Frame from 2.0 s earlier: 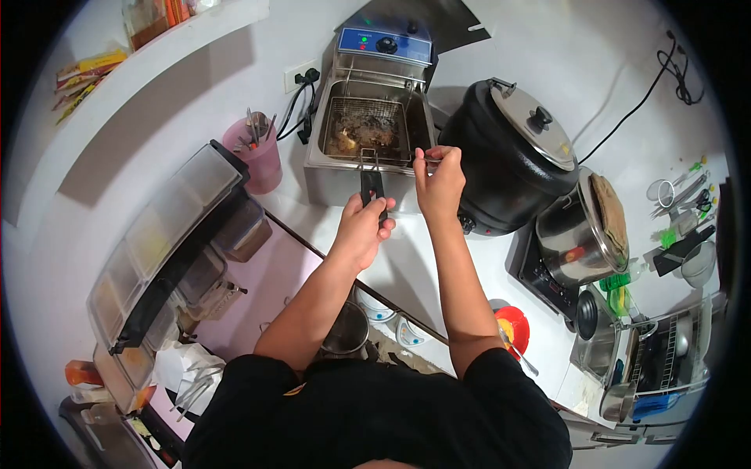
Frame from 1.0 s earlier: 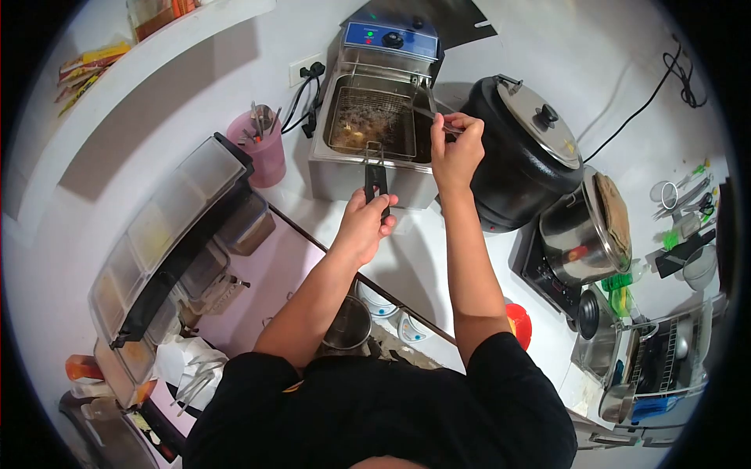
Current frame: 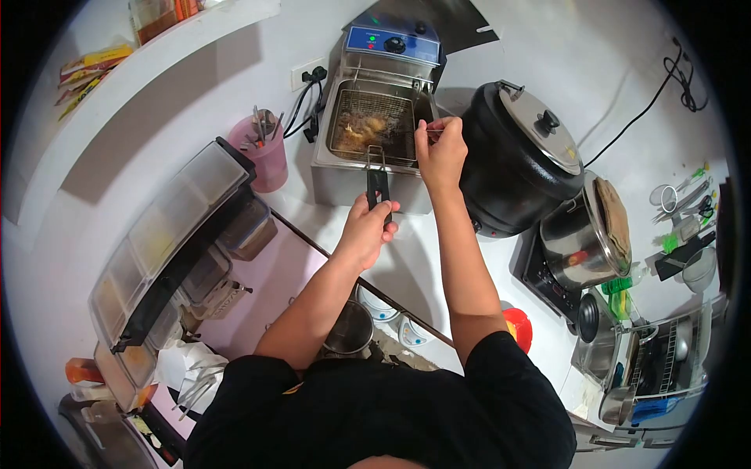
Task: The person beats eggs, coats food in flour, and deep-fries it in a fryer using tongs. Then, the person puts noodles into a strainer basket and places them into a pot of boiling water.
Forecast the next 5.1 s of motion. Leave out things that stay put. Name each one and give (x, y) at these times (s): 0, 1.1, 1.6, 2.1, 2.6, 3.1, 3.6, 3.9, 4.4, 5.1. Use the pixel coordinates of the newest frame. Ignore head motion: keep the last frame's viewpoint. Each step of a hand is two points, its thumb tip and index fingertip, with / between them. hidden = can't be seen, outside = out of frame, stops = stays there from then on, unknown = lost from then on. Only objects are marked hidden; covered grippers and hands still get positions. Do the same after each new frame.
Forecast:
metal tongs: (418, 129) (412, 130) (444, 123) (421, 111) (426, 120) (412, 160) hidden hidden hidden hidden
left hand: (390, 203)/(386, 199) (389, 200)/(386, 197) (380, 227)/(377, 210) (380, 230)/(376, 210) (388, 201)/(387, 196) (397, 228)/(394, 217) (350, 403)/(348, 409) (313, 454)/(316, 435) outside/(287, 464) outside
right hand: (421, 124)/(437, 127) (416, 125)/(432, 129) (463, 121)/(484, 132) (427, 118)/(447, 123) (431, 120)/(449, 123) (421, 156)/(439, 161) (466, 286)/(458, 294) outside/(309, 468) outside (277, 454)/(277, 451)

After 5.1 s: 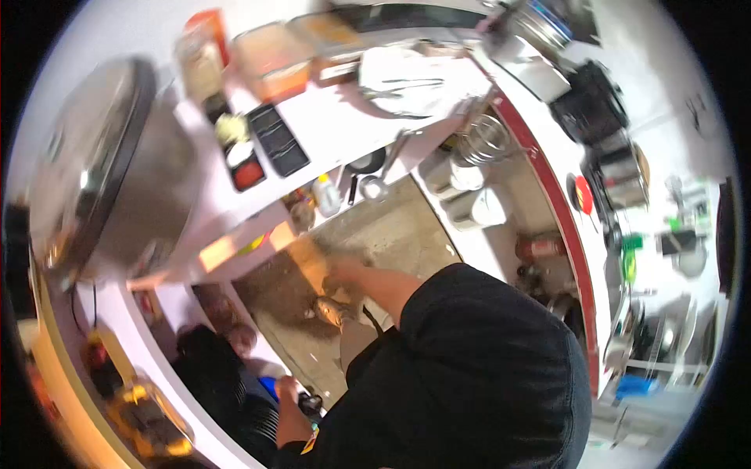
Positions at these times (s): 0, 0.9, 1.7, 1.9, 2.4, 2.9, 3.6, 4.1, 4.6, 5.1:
round mesh noodle strainer with handle: (486, 136) (509, 134) (225, 323) (232, 317) (262, 320) (461, 302) (551, 328) (506, 306) (293, 340) (295, 333)
clear plastic container of noodles: hidden hidden (230, 226) (230, 226) (230, 226) (230, 226) (230, 226) (230, 226) (230, 226) (206, 227)
left hand: (295, 380)/(293, 380) (431, 220)/(420, 196) (222, 361)/(221, 368) (223, 355)/(221, 362) (250, 344)/(245, 351) (463, 314)/(461, 315) (555, 326)/(553, 322) (503, 324)/(499, 325) (298, 363)/(293, 368) (300, 357)/(299, 362)
right hand: (333, 275)/(334, 272) (521, 129)/(522, 120) (247, 260)/(248, 260) (225, 287)/(224, 283) (257, 316)/(256, 311) (470, 282)/(470, 277) (570, 329)/(570, 332) (487, 323)/(486, 321) (269, 263)/(272, 267) (206, 217)/(202, 223)

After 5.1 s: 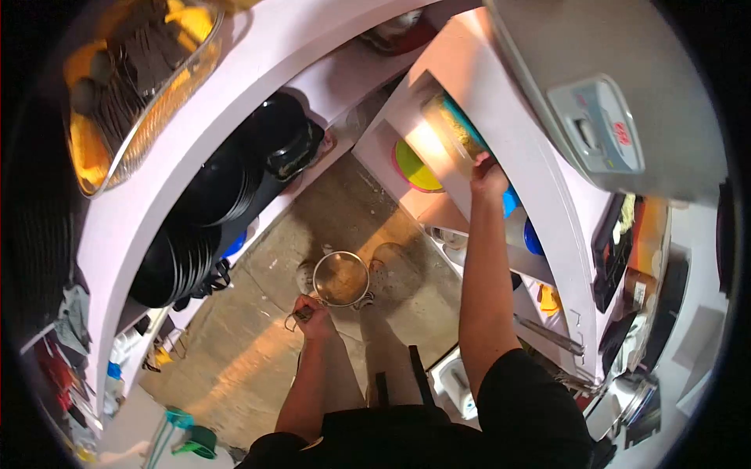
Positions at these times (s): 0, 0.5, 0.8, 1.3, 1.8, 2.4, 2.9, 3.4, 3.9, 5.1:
round mesh noodle strainer with handle: (340, 279) (352, 291) (332, 288) (342, 285) (349, 285) (351, 288) (354, 286) (355, 285) (367, 267) (418, 228)
clear plastic container of noodles: (453, 127) (450, 127) (466, 126) (477, 130) (470, 132) stops
handful of yellow noodles: hidden hidden hidden hidden hidden hidden hidden hidden (500, 151) (408, 229)
left hand: (323, 309)/(314, 309) (335, 319)/(326, 317) (318, 317)/(309, 317) (325, 309)/(320, 312) (340, 310)/(330, 309) (342, 311)/(333, 311) (344, 307)/(334, 306) (343, 310)/(333, 309) (351, 291)/(340, 290) (414, 252)/(403, 255)
right hand: (506, 149)/(495, 142) (436, 111)/(439, 118) (479, 162)/(480, 165) (518, 135)/(528, 132) (510, 134)/(532, 134) (517, 119)/(537, 113) (529, 119)/(548, 122) (488, 135)/(504, 124) (488, 154)/(498, 143) (494, 156)/(502, 149)

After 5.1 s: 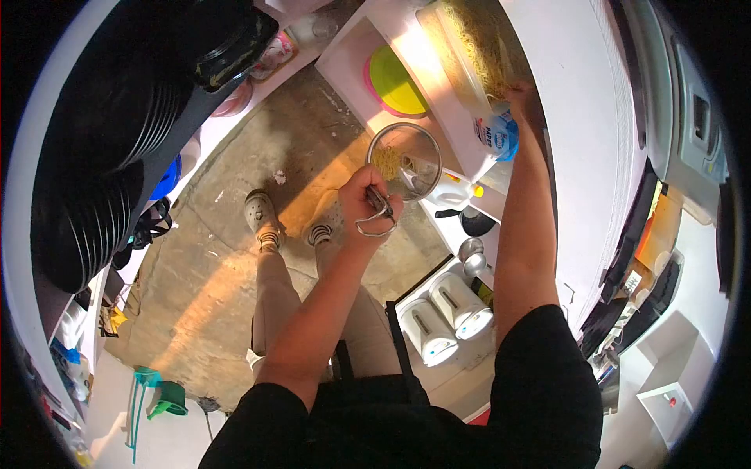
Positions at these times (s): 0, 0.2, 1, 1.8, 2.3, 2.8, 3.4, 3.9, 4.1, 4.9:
round mesh noodle strainer with handle: (404, 162) (405, 152) (425, 119) (415, 141) (401, 145) (375, 161) (345, 167) (385, 258) (427, 362) (524, 418)
handful of yellow noodles: (388, 162) (388, 150) (402, 120) (398, 135) (385, 141) (365, 159) (339, 167) (370, 232) (421, 287) (523, 399)
left hand: (394, 195)/(379, 198) (398, 186)/(378, 186) (428, 159)/(408, 158) (411, 176)/(394, 176) (395, 180)/(376, 181) (357, 202)/(341, 203) (324, 203)/(307, 201) (354, 349)/(339, 340) (428, 425)/(422, 421) (526, 444)/(547, 433)
right hand: (499, 87)/(509, 82) (517, 98)/(528, 95) (429, 145)/(431, 139) (476, 64)/(469, 68) (511, 48)/(522, 50) (510, 62)/(519, 68) (521, 68)/(527, 77) (439, 292)/(440, 282) (405, 328)/(413, 314) (557, 433)/(554, 431)

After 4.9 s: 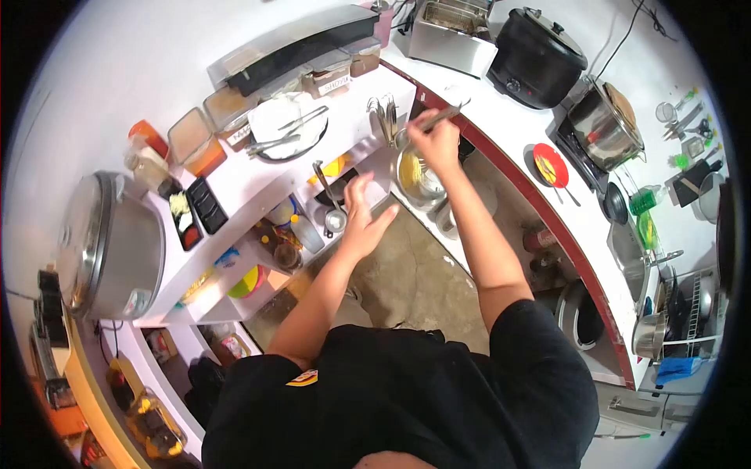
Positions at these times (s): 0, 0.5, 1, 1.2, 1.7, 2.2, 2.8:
round mesh noodle strainer with handle: (422, 174) (417, 137) (417, 137) (419, 138) (472, 75) (625, 115) (672, 211)
handful of yellow noodles: (412, 171) (416, 150) (416, 150) (416, 153) hidden hidden (661, 220)
left hand: (392, 209)/(372, 181) (363, 202)/(366, 199) (415, 91)/(398, 79) (415, 85)/(403, 86) (505, 69)/(501, 64) (650, 92)/(653, 80) (630, 113)/(635, 111)
right hand: (409, 128)/(416, 127) (438, 95)/(442, 98) (581, 135)/(580, 141) (575, 162)/(575, 163) (568, 129)/(567, 124) (650, 98)/(649, 100) (696, 207)/(697, 212)

